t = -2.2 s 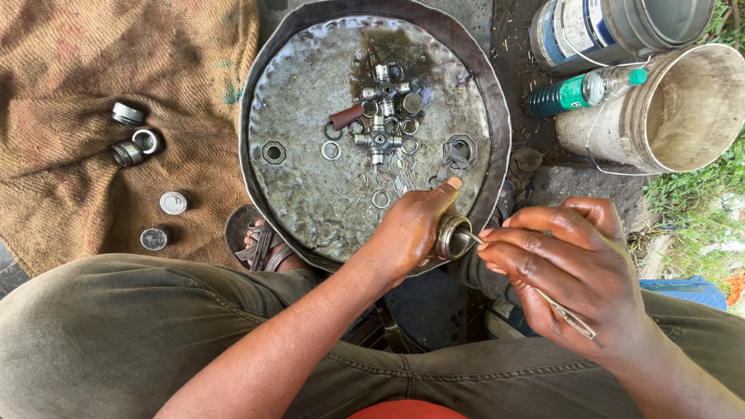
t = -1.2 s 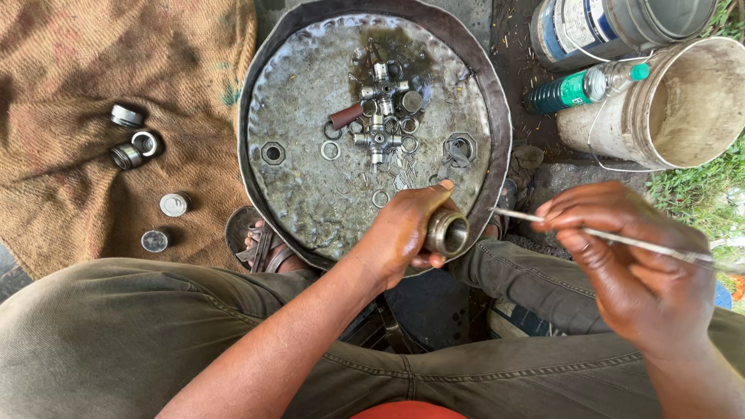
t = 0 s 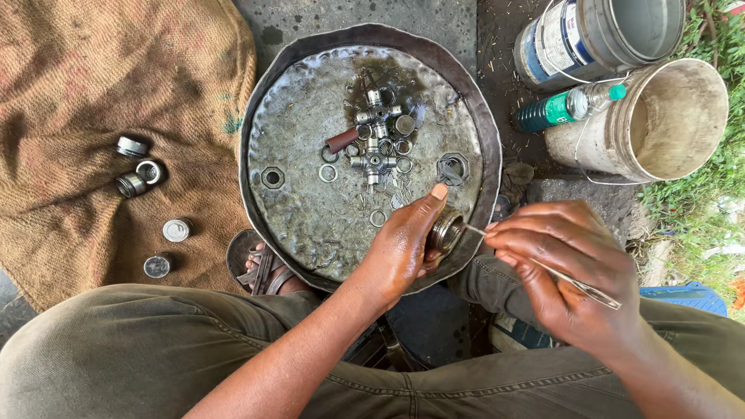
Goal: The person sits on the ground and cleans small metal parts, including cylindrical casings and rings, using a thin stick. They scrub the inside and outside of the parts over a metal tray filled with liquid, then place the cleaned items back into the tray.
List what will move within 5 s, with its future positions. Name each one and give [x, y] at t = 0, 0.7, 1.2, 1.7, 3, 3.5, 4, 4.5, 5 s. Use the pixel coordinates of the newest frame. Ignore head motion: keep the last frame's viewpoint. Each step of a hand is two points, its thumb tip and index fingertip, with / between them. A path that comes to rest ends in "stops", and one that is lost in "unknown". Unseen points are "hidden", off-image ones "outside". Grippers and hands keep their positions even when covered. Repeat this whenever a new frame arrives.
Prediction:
cylindrical metal bearing cup: [447, 229] [439, 223] [447, 229] [445, 234] [444, 238] [439, 245] [396, 174] [393, 159] [390, 146]
thin metal stick: [541, 265] [539, 266] [532, 272] [508, 286] [511, 287] [447, 266] [488, 206] [410, 215] [374, 219]
left hand: [438, 189]/[454, 221] [428, 179]/[433, 228] [436, 187]/[434, 240] [431, 193]/[436, 244] [430, 195]/[443, 241] [432, 199]/[442, 256] [388, 142]/[401, 172] [371, 142]/[386, 133] [385, 141]/[379, 125]
right hand: [495, 261]/[489, 255] [502, 259]/[497, 244] [495, 251]/[482, 247] [480, 266]/[467, 250] [488, 272]/[471, 260] [474, 283]/[463, 265] [502, 206]/[496, 196] [395, 235]/[391, 231] [426, 179]/[432, 170]

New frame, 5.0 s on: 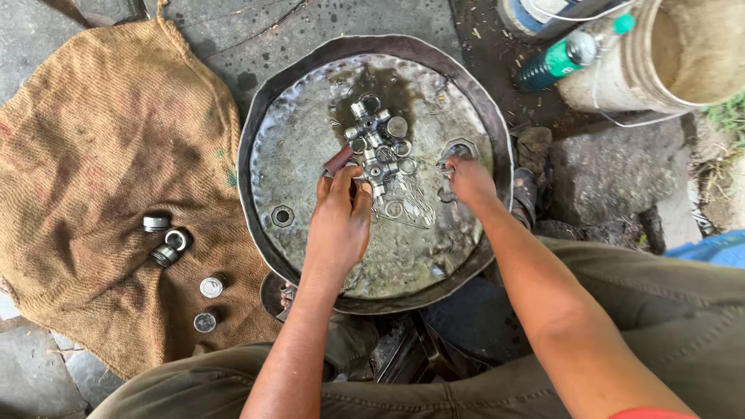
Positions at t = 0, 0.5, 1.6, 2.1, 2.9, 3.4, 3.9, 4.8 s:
cylindrical metal bearing cup: [375, 184] [374, 169] [377, 176] [376, 179] [367, 179] [380, 208] [386, 211] [400, 217]
small grey scrubbing rag: [449, 166] [382, 48] [360, 96] [384, 73] [432, 180] [425, 371] [493, 306] [592, 293]
metal universal joint cross: [367, 125] [367, 125] [362, 155] stops
round flat-topped metal cap: [397, 127] [397, 127] [402, 152] [405, 154] [405, 154] hidden hidden hidden
left hand: [365, 184]/[359, 166] [375, 169]/[365, 154] [381, 179]/[371, 162] [381, 182]/[371, 167] [350, 152]/[366, 177] [373, 179]/[387, 216] [371, 191]/[383, 227] [395, 177]/[393, 215]
right hand: [445, 172]/[449, 160] [380, 66]/[384, 59] [378, 118]/[370, 104] [391, 108]/[379, 93] [439, 143]/[427, 126] [401, 247]/[410, 229] [408, 245]/[413, 220] [438, 217]/[433, 203]

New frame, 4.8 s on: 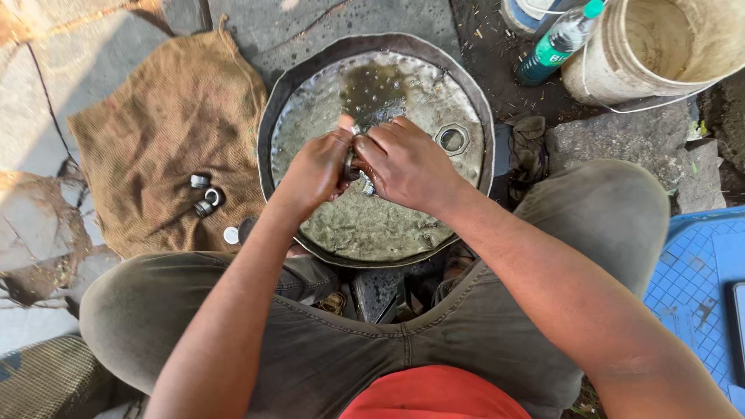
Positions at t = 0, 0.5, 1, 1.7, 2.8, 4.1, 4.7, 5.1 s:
cylindrical metal bearing cup: [352, 165] [368, 140] [358, 152] [372, 142] [358, 163] [374, 176] [379, 167] [384, 173]
small grey scrubbing rag: [359, 140] [349, 111] [320, 106] hidden [303, 113] [332, 147] [325, 152] [321, 156]
left hand: [343, 126]/[349, 165] [372, 125]/[355, 100] [354, 122]/[346, 123] [360, 159]/[369, 117] [335, 133]/[358, 155] [361, 155]/[355, 174] [374, 191]/[358, 121] [377, 196]/[360, 146]
right hand: [369, 158]/[365, 145] [373, 140]/[369, 165] [363, 149]/[374, 145] [383, 143]/[396, 162] [368, 176]/[352, 156] [376, 175]/[382, 173] [388, 167]/[381, 169] [394, 173]/[390, 150]

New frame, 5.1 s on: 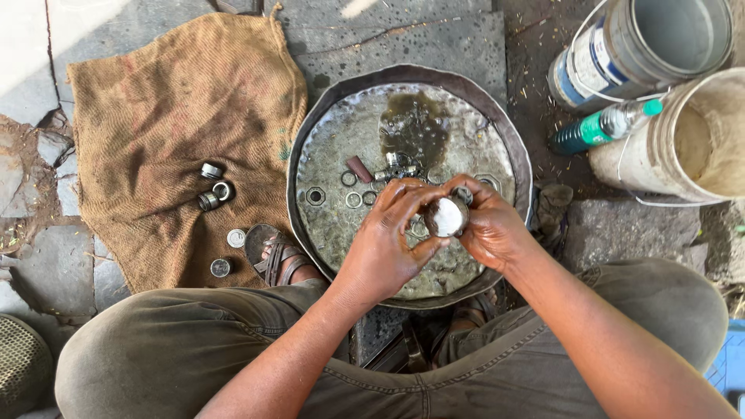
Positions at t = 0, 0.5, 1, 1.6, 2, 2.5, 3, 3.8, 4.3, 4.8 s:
cylindrical metal bearing cup: [447, 216] [422, 215] [388, 152] [369, 153] [379, 153] [390, 152] [376, 148] [404, 176] [406, 160] [402, 151]
small grey scrubbing rag: [440, 206] [441, 206] [469, 186] [460, 207] stops
reddish-brown sandpaper piece: [360, 169] [360, 169] [357, 158] [355, 151] [384, 118] [410, 99] [421, 111] [412, 162] [412, 154] [404, 161]
left hand: [445, 245]/[439, 189] [423, 232]/[419, 189] [395, 173]/[376, 141] [382, 153]/[368, 142] [393, 159]/[374, 143] [405, 158]/[385, 140] [360, 129]/[377, 138] [395, 149]/[406, 153] [402, 137]/[403, 138] [391, 131]/[400, 136]
right hand: [449, 215]/[447, 190] [425, 216]/[423, 198] [457, 195]/[458, 181] [353, 161]/[347, 137] [378, 125]/[381, 104] [416, 110]/[404, 91] [415, 108]/[417, 97] [421, 205]/[420, 160] [441, 192]/[434, 143] [437, 203]/[434, 144]

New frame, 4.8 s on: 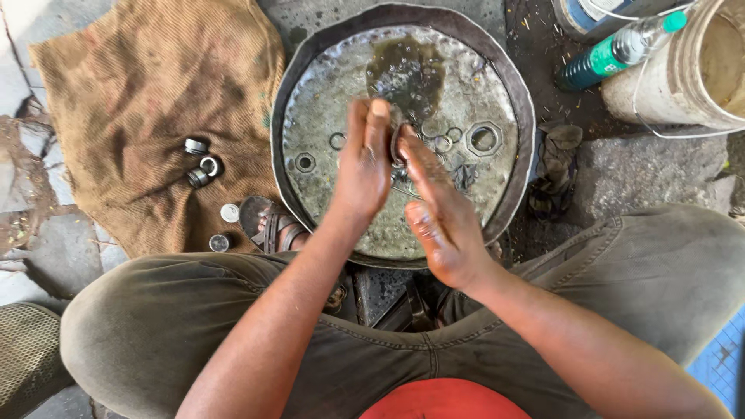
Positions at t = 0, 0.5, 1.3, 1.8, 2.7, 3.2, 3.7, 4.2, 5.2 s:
cylindrical metal bearing cup: [393, 134] [392, 141] [392, 144] [391, 148] [385, 143] [394, 150] [395, 147] [405, 145] [411, 144]
reddish-brown sandpaper piece: [396, 145] [396, 161] [405, 161] [399, 161] [395, 163] [401, 162] [409, 153] [425, 132] [423, 122]
left hand: [380, 113]/[391, 117] [374, 118]/[374, 114] [383, 127]/[367, 109] [388, 133]/[391, 130] [359, 127]/[388, 125] [385, 133]/[381, 116] [395, 138]/[397, 128] [395, 134]/[374, 108] [400, 136]/[393, 119]
right hand: [431, 194]/[426, 126] [412, 217]/[417, 140] [418, 227]/[429, 136] [407, 234]/[420, 137] [406, 245]/[407, 155] [416, 238]/[428, 148] [420, 230]/[423, 132] [423, 229]/[428, 139] [447, 193]/[436, 119]

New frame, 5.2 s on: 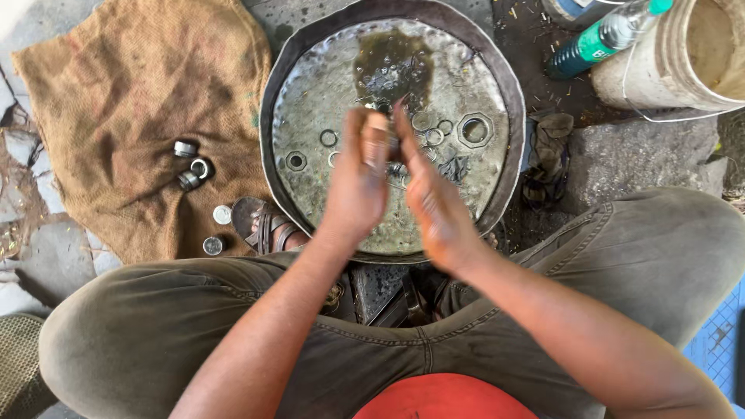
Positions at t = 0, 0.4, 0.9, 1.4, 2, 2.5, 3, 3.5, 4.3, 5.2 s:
cylindrical metal bearing cup: [391, 142] [380, 142] [394, 139] [395, 150] [376, 145] [398, 151] [395, 149] [388, 148] [368, 151] [396, 149]
reddish-brown sandpaper piece: [398, 119] [381, 128] [395, 116] [399, 125] [385, 138] [394, 134] [392, 143] [392, 142] [377, 150] [405, 126]
left hand: [379, 134]/[372, 117] [370, 114]/[366, 102] [377, 126]/[376, 119] [380, 133]/[385, 129] [352, 130]/[373, 132] [375, 135]/[379, 125] [380, 136]/[373, 123] [377, 132]/[379, 132] [349, 124]/[387, 138] [386, 127]/[379, 135]
right hand: [423, 189]/[413, 116] [409, 215]/[397, 122] [410, 212]/[406, 129] [407, 221]/[409, 132] [387, 236]/[399, 144] [385, 229]/[399, 138] [397, 218]/[402, 140] [396, 222]/[404, 143] [373, 236]/[384, 144] [409, 163]/[406, 126]

